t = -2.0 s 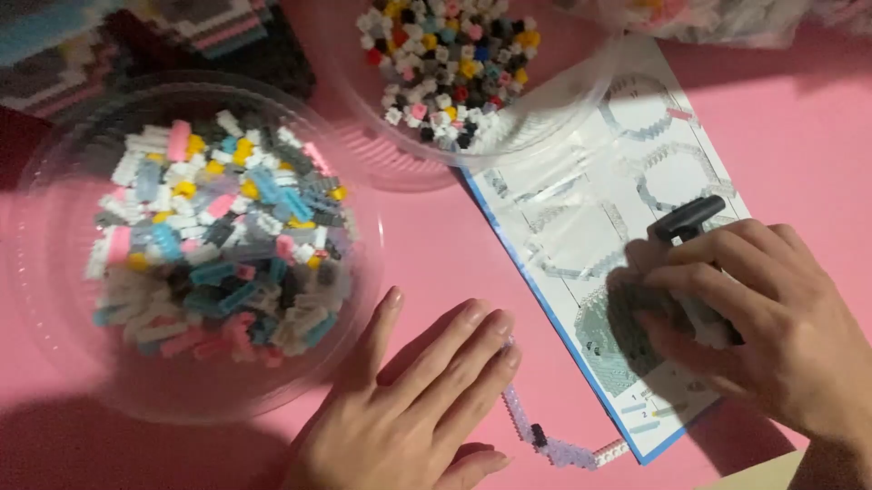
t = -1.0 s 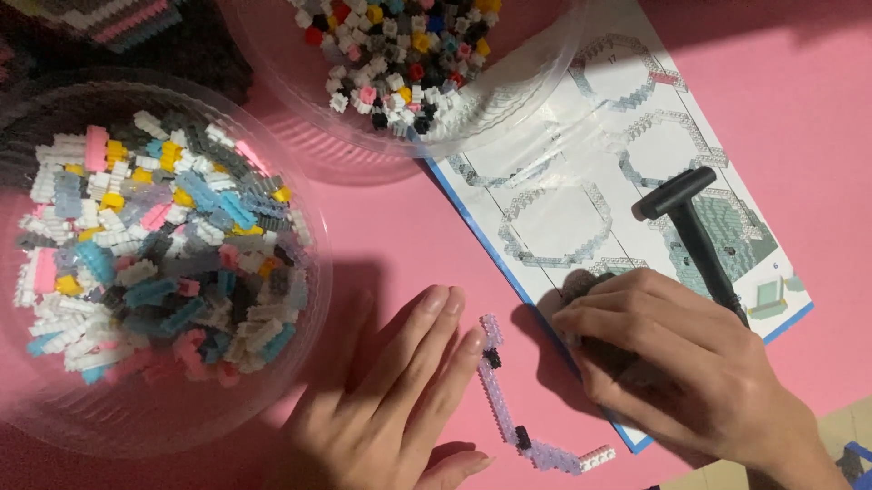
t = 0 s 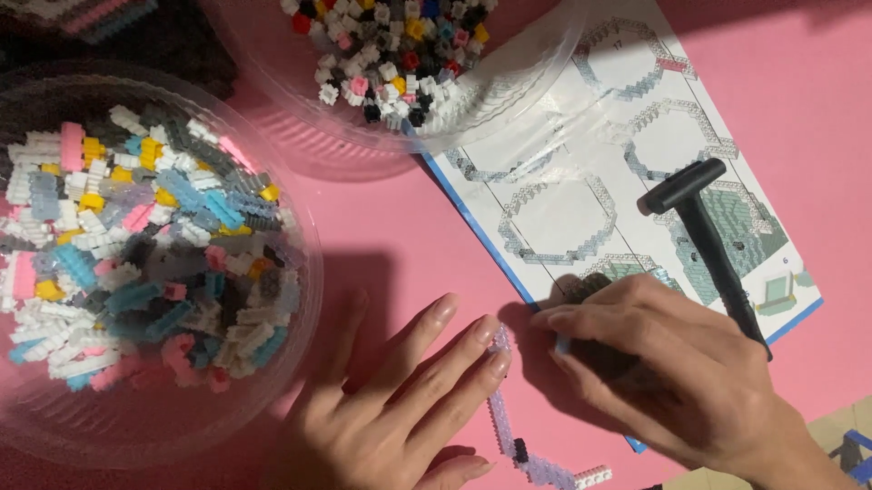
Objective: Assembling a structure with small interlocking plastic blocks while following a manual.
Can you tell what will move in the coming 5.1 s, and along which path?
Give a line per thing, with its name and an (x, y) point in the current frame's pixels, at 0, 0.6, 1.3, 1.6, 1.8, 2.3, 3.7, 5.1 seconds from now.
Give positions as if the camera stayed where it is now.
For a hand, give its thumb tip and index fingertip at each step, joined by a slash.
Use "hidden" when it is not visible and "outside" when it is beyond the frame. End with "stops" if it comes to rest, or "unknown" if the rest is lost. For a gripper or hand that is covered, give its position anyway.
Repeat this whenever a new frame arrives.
small black toy hammer: (710, 241) (710, 241) (710, 241) (710, 241) (710, 241) (710, 241) (710, 241) (709, 221)
lavender, black and white block assembly: (503, 427) (504, 447) (503, 440) (503, 439) (503, 439) (502, 439) (518, 445) (508, 454)
small translucent lavender block: (560, 344) (534, 346) (532, 343) (524, 345) (524, 344) (523, 343) hidden (516, 334)
left hand: (494, 465)/(503, 349) (504, 451)/(514, 370) (512, 458)/(513, 365) (513, 457)/(513, 369) (515, 456)/(513, 370) (510, 459)/(511, 370) (499, 437)/(513, 373) outside/(513, 407)
right hand: (553, 357)/(558, 325) (551, 386)/(542, 316) (540, 358)/(525, 325) (534, 358)/(519, 325) (531, 358)/(520, 322) (530, 357)/(517, 320) (520, 363)/(505, 319) (767, 298)/(783, 291)

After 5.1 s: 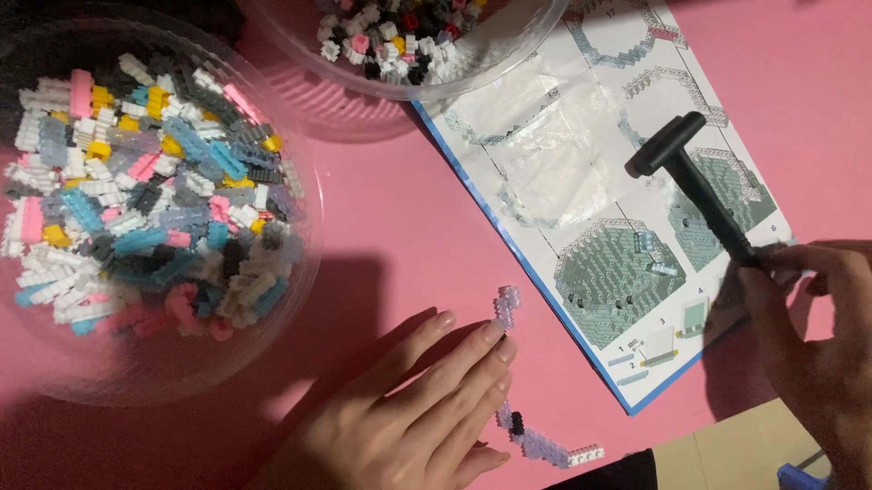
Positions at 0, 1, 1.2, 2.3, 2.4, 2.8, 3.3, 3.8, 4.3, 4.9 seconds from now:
lavender, black and white block assembly: (504, 411) (508, 402) (511, 404) (516, 415) (515, 419) (517, 433) (477, 424) (445, 457) (432, 461) (461, 443)
small translucent lavender block: (512, 297) (515, 302) (516, 300) (520, 293) (519, 293) (518, 293) (550, 340) (547, 361) (553, 429) hidden
left hand: (517, 449)/(510, 367) (513, 398)/(501, 372) (532, 441)/(502, 373) (491, 367)/(505, 365) (485, 366)/(501, 366) (489, 376)/(496, 372) (536, 418)/(509, 351) (520, 422)/(520, 399) (506, 404)/(520, 381) (493, 325)/(461, 314)
right hand: (758, 272)/(774, 264) (519, 307)/(506, 272) (523, 306)/(509, 269) (527, 310)/(522, 266) (534, 306)/(522, 263) (525, 303)/(512, 272) (554, 366)/(556, 323) (544, 387)/(543, 382) (557, 467)/(551, 450) (524, 338)/(543, 320)

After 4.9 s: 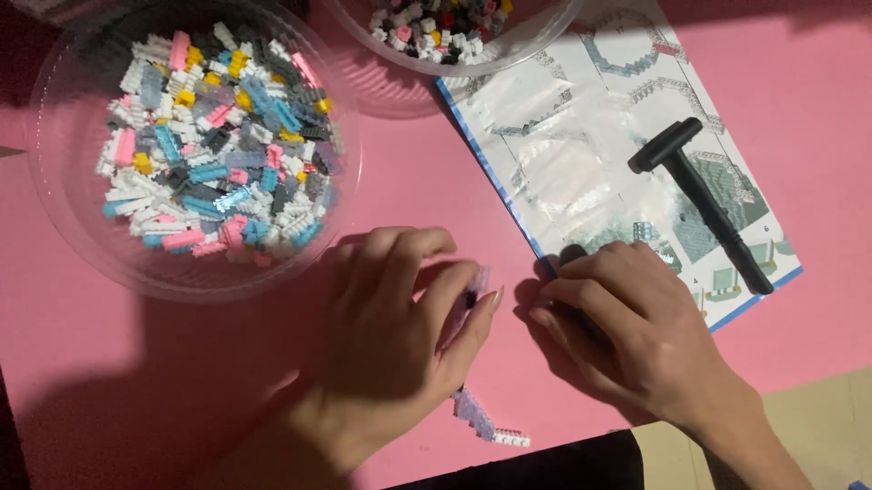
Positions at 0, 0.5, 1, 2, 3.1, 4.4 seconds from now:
lavender, black and white block assembly: (461, 391) (454, 366) (458, 368) (463, 376) (479, 379) (466, 374)
left hand: (498, 291)/(471, 276) (497, 398)/(502, 284) (447, 332)/(465, 278) (470, 356)/(458, 301) (485, 411)/(456, 332) (484, 367)/(455, 289)
right hand: (525, 308)/(544, 291) (511, 295)/(516, 267) (524, 313)/(522, 268) (530, 306)/(522, 279) (526, 308)/(524, 282) (525, 318)/(526, 276)

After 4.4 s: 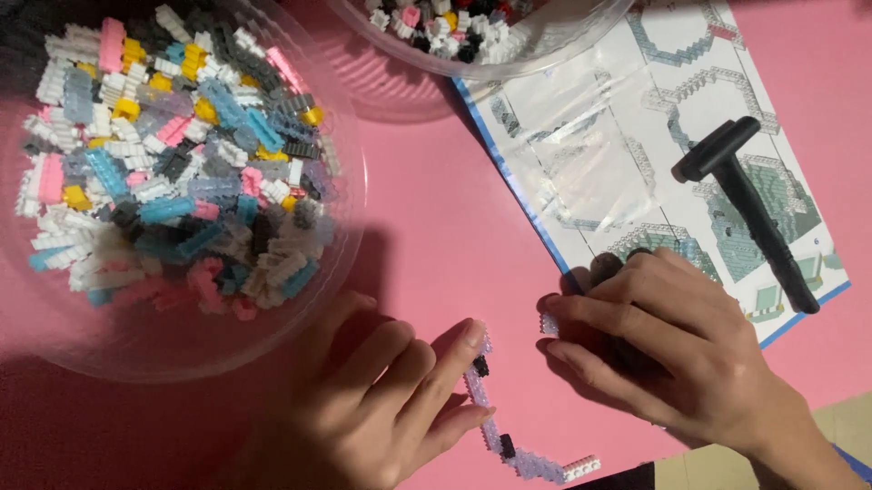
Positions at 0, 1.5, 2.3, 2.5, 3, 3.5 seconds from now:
lavender, black and white block assembly: (488, 423) (475, 415) stops
small translucent lavender block: (548, 324) (480, 326) (477, 325) stops
left hand: (506, 408)/(471, 324) (495, 398)/(467, 320) (486, 387)/(465, 313) stops
right hand: (553, 352)/(553, 303) (494, 333)/(479, 309) (490, 331)/(477, 307) (489, 330)/(475, 303) stops

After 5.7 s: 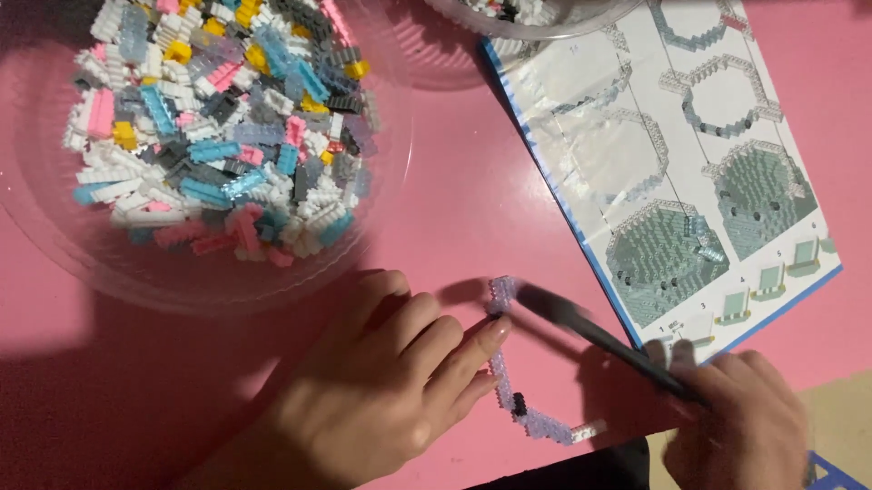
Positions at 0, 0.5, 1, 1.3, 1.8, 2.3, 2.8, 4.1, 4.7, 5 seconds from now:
small black toy hammer: (606, 342) (604, 332) (657, 379) (682, 379) (606, 355) (662, 286) (742, 190) stops
lavender, black and white block assembly: (503, 385) (500, 389) (499, 390) (504, 380) (502, 387) (500, 393) (539, 412) (561, 432) (537, 346) (574, 348)
small translucent lavender block: (507, 287) (507, 287) (507, 287) (507, 287) (507, 287) (507, 287) (505, 327) hidden hidden hidden
left hand: (503, 377)/(496, 317) (498, 378)/(495, 327) (498, 361)/(489, 323) (498, 354)/(490, 324) (496, 356)/(497, 322) (500, 387)/(501, 326) (520, 395)/(492, 314) (462, 432)/(514, 458) (507, 348)/(508, 300) (508, 357)/(499, 296)
right hand: (684, 389)/(675, 372) (688, 388)/(670, 383) (708, 439)/(731, 418) (710, 438)/(736, 416) (693, 387)/(676, 363) unknown

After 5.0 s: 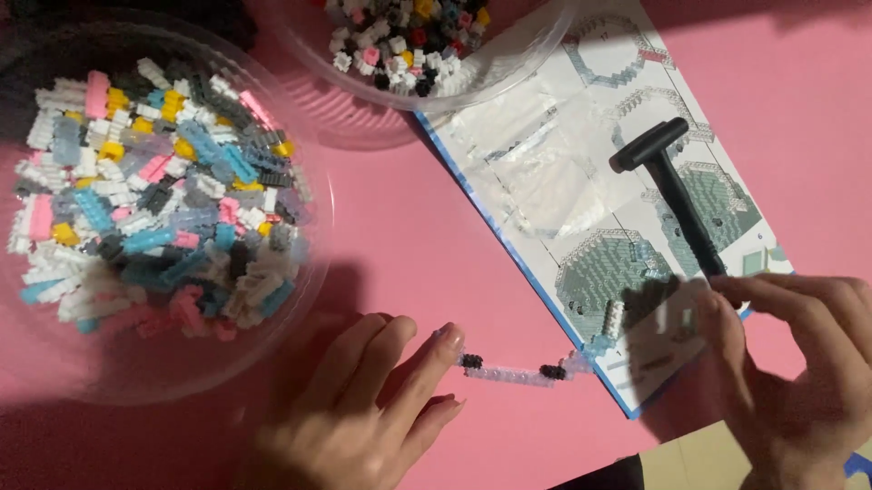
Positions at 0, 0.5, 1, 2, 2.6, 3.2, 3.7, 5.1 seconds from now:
lavender, black and white block assembly: (525, 377) (536, 370) (526, 381) (471, 424) (462, 422) (457, 418) (459, 418) (454, 424)
small translucent lavender block: hidden (456, 330) (466, 328) (471, 344) (471, 344) hidden hidden hidden
small translucent lavender block: (640, 250) (639, 239) (549, 313) (503, 327) (471, 336) (470, 333) (469, 332) (457, 348)
left hand: (464, 390)/(447, 333) (480, 427)/(462, 348) (478, 469)/(476, 343) (413, 412)/(467, 367) (397, 411)/(462, 362) (391, 402)/(458, 359) (387, 398)/(455, 359) (391, 391)/(447, 373)
right hand: (709, 290)/(718, 290) (649, 236)/(652, 237) (551, 332)/(548, 301) (511, 350)/(503, 311) (498, 347)/(469, 310) (493, 343)/(467, 312) (487, 345)/(466, 310) (468, 333)/(472, 324)

